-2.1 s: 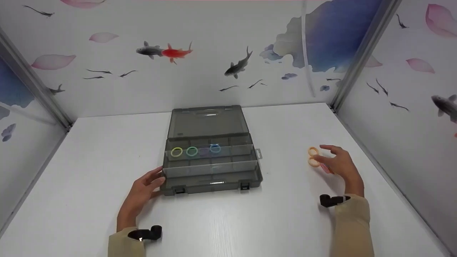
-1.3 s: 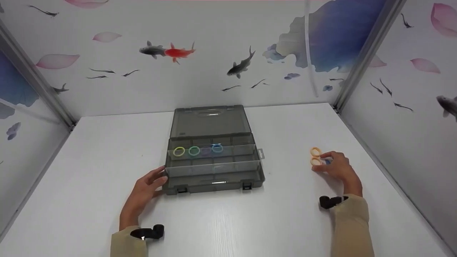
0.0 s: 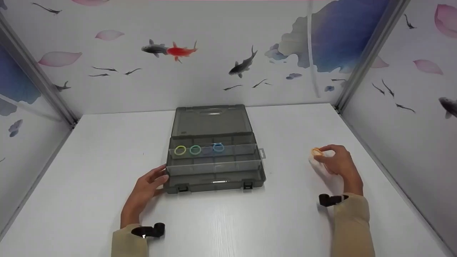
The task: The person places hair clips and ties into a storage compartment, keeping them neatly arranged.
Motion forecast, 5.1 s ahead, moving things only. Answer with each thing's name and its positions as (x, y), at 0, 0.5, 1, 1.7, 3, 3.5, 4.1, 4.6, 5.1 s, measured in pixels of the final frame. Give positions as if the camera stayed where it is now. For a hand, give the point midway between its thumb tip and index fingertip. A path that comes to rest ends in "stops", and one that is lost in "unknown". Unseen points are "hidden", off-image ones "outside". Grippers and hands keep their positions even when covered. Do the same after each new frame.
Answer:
orange hair tie: (317, 153) (310, 146) (295, 140) (265, 130) (230, 127) (230, 135) (230, 145) stops
right hand: (320, 155) (312, 147) (298, 142) (268, 134) (234, 130) (234, 138) (233, 141) (236, 137) (247, 137)

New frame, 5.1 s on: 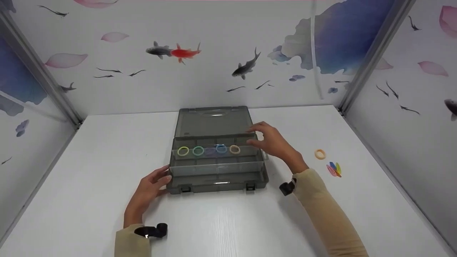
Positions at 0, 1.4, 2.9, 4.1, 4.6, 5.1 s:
orange hair tie: (320, 154) (320, 154) (319, 154) (306, 138) (293, 135) (272, 128)
right hand: (250, 138) (318, 138) (322, 155) (309, 140) (296, 137) (275, 130)

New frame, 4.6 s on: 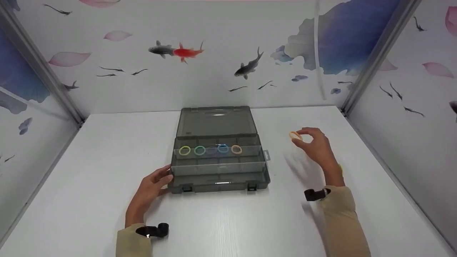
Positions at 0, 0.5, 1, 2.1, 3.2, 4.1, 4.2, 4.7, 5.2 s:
orange hair tie: (295, 136) (274, 128) (252, 129) (247, 139) (248, 148) stops
left hand: (176, 171) (176, 171) (176, 171) (176, 171) (176, 173) (158, 123) (162, 130) (174, 152) (174, 170)
right hand: (298, 138) (277, 130) (255, 132) (250, 142) (259, 135) (287, 114) (294, 117) (330, 145) (343, 167)

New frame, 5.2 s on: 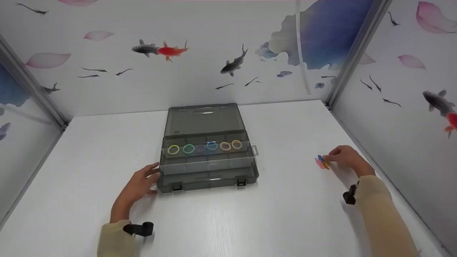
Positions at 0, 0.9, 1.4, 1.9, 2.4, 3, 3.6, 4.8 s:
yellow hair clip: (326, 161) (324, 160) (325, 159) (325, 159) (325, 158) (312, 128) (268, 107) (192, 115)
right hand: (329, 158) (328, 162) (329, 162) (330, 163) (332, 160) (317, 132) (274, 110) (199, 118)

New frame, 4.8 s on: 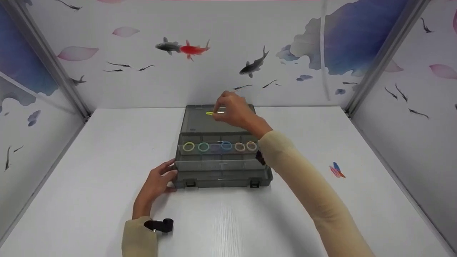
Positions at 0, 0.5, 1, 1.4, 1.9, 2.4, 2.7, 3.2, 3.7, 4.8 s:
yellow hair clip: (211, 114) (190, 125) (182, 142) (181, 152) (183, 158) (186, 159) (188, 160) stops
right hand: (217, 117) (198, 128) (190, 145) (189, 153) (193, 157) (189, 159) (188, 155) (199, 144) (227, 143) (314, 131)

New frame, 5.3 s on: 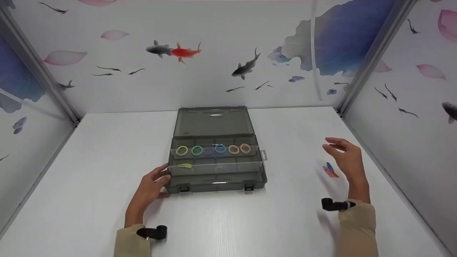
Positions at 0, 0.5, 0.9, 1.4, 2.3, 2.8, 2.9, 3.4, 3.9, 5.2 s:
blue hair clip: (330, 166) (330, 166) (330, 166) (330, 166) (329, 164) (327, 164) (327, 164) (327, 165) (326, 163) (264, 124)
right hand: (327, 143) (331, 154) (332, 160) (332, 165) (332, 167) (330, 166) (330, 166) (331, 169) (330, 165) (269, 127)

